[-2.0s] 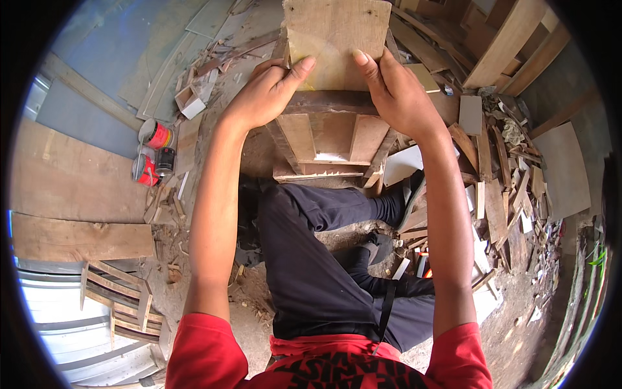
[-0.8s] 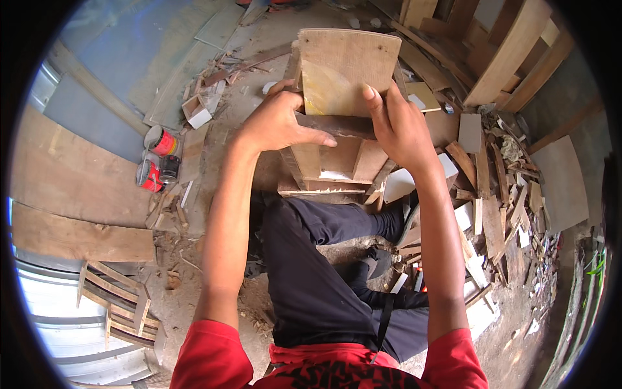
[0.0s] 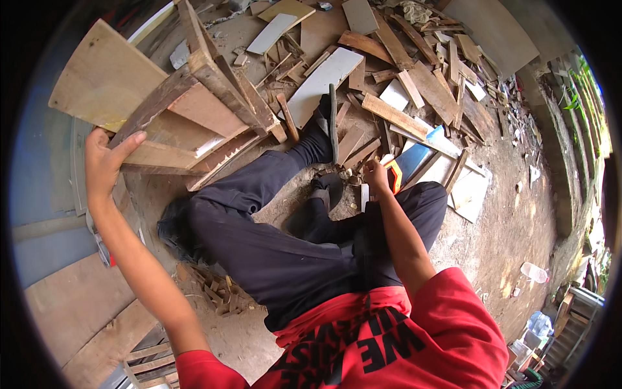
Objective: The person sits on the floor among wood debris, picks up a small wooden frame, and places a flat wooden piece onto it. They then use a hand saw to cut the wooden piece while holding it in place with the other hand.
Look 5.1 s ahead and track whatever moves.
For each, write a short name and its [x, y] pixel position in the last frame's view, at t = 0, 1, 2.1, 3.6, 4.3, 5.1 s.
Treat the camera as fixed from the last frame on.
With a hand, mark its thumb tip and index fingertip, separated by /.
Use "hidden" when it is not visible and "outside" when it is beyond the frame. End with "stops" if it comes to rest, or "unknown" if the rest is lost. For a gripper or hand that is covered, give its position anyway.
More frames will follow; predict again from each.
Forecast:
flat plywood board: [115, 89] [113, 88] [129, 97] [138, 74] [142, 59] [146, 52]
small wooden frame: [199, 102] [190, 87] [191, 113] [172, 115] [169, 132] [171, 143]
left hand: [140, 135]/[133, 121] [145, 144]/[137, 125] [145, 127]/[139, 114] [156, 133]/[149, 110] [156, 127]/[147, 110] [157, 129]/[147, 122]
right hand: [365, 168]/[367, 167] [292, 119]/[299, 106] [300, 205]/[303, 203] [300, 166]/[300, 166] [143, 127]/[143, 122] [134, 121]/[143, 114]

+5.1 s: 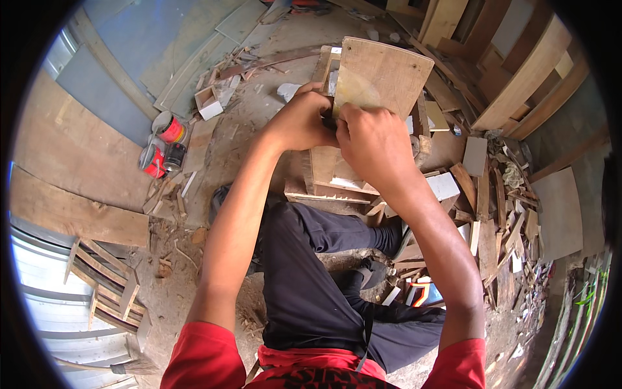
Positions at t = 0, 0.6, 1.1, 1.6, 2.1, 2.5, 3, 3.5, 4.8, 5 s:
flat plywood board: [379, 84] [376, 91] [379, 84] [376, 90] [374, 89] [379, 88] [373, 90] [373, 87] [359, 67] [372, 29]
small wooden frame: [340, 160] [359, 148] [341, 155] [359, 148] [354, 156] [344, 157] [363, 148] [347, 156] [373, 152] [373, 152]
small thin marking tool: hidden [416, 152] [414, 148] [412, 144] [373, 140] [355, 132] [421, 143] [364, 134] [421, 284] [418, 289]
left hand: [338, 140]/[333, 126] [347, 150]/[342, 120] [342, 142]/[335, 127] [344, 147]/[347, 119] [346, 145]/[349, 120] [341, 142]/[343, 124] [343, 150]/[347, 121] [344, 143]/[347, 120] [337, 50]/[341, 68] outside/[339, 4]
right hand: [345, 123]/[354, 126] [407, 141]/[412, 143] [344, 126]/[350, 123] [409, 136]/[413, 140] [363, 130]/[370, 134] [347, 124]/[354, 127] [413, 135]/[414, 138] [357, 126]/[363, 129] [415, 286]/[419, 287] [400, 285]/[401, 287]

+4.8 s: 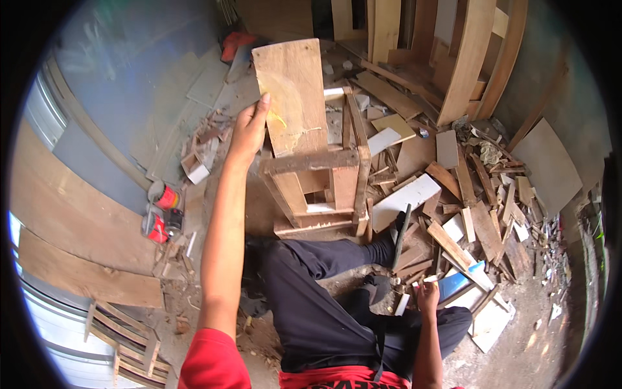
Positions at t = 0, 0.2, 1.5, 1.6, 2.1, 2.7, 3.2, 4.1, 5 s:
flat plywood board: [294, 105] [289, 73] [212, 299] [210, 300] [213, 311] [245, 285] [338, 201] [337, 213] [355, 210]
small wooden frame: [321, 170] [321, 170] [296, 159] [282, 163] [213, 168] [234, 182] [221, 186] stops
hand saw with orange handle: [453, 283] [453, 283] [453, 283] [453, 283] [453, 283] [453, 283] [453, 283] [432, 291] [389, 291]
left hand: [271, 98]/[282, 110] [242, 51]/[262, 61] [181, 288]/[197, 289] [177, 288]/[194, 291] [184, 304]/[201, 307] [213, 274]/[224, 288] [359, 182]/[353, 177] [350, 222]/[329, 191] [359, 197]/[355, 192]
right hand: [420, 284]/[425, 284] [406, 289]/[408, 290] [329, 119]/[340, 118] [312, 119]/[322, 118] [229, 170]/[229, 173] [246, 183]/[253, 182] [417, 276]/[410, 277] [408, 290]/[419, 290] [389, 308]/[386, 313]

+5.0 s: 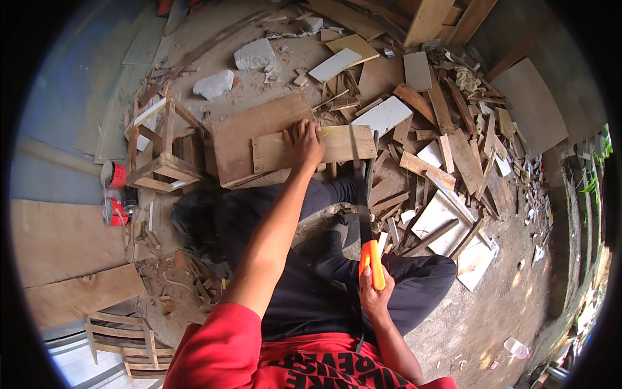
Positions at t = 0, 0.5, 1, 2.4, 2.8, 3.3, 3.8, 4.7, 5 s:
hand saw with orange handle: [366, 229] [349, 219] [355, 222] [353, 219] [355, 219] [354, 219] [352, 210] stops
right hand: [366, 265]/[364, 269] [349, 250]/[353, 260] [360, 249]/[360, 252] [357, 249]/[357, 253] [358, 248]/[358, 252] [356, 250]/[355, 252] [355, 244]/[354, 245] stops

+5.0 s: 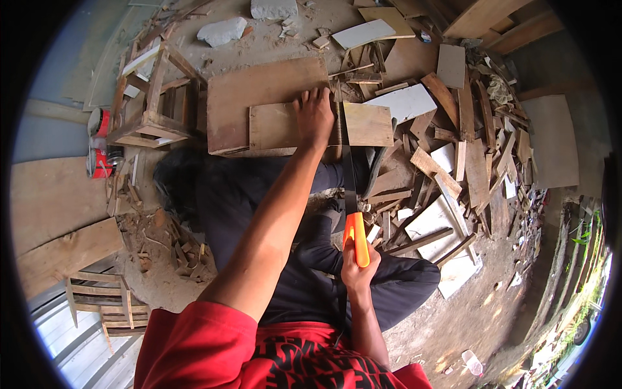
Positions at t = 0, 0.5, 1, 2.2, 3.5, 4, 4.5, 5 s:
hand saw with orange handle: [350, 193] [350, 199] [351, 192] [349, 163] [347, 148] [349, 197] [351, 181] [352, 184]
right hand: [349, 241]/[347, 242] [348, 245]/[346, 248] [349, 239]/[348, 242] [349, 209]/[349, 209] [347, 194]/[345, 196] [347, 242]/[345, 248] [352, 227]/[349, 230] [351, 230]/[348, 234]

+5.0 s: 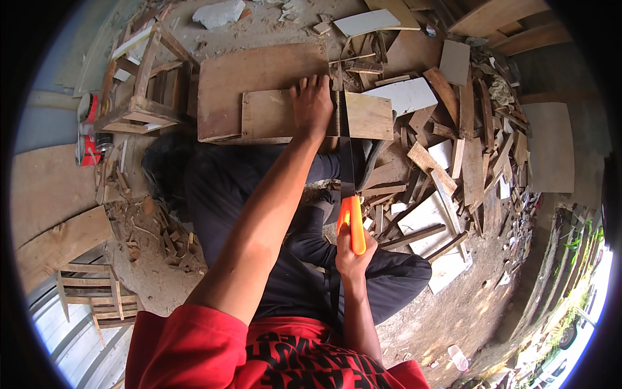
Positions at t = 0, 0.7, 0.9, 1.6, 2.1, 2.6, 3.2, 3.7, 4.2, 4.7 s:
hand saw with orange handle: [348, 177] [348, 163] [347, 172] [349, 171] [349, 131] [346, 191] [349, 134] [348, 135] [346, 185] [350, 117]
right hand: [345, 225]/[342, 229] [344, 214]/[341, 217] [344, 221]/[341, 224] [340, 218]/[337, 220] [347, 182]/[341, 185] [342, 241]/[338, 244] [346, 183]/[342, 188] [349, 186]/[345, 193] [342, 232]/[339, 236] [347, 166]/[344, 173]

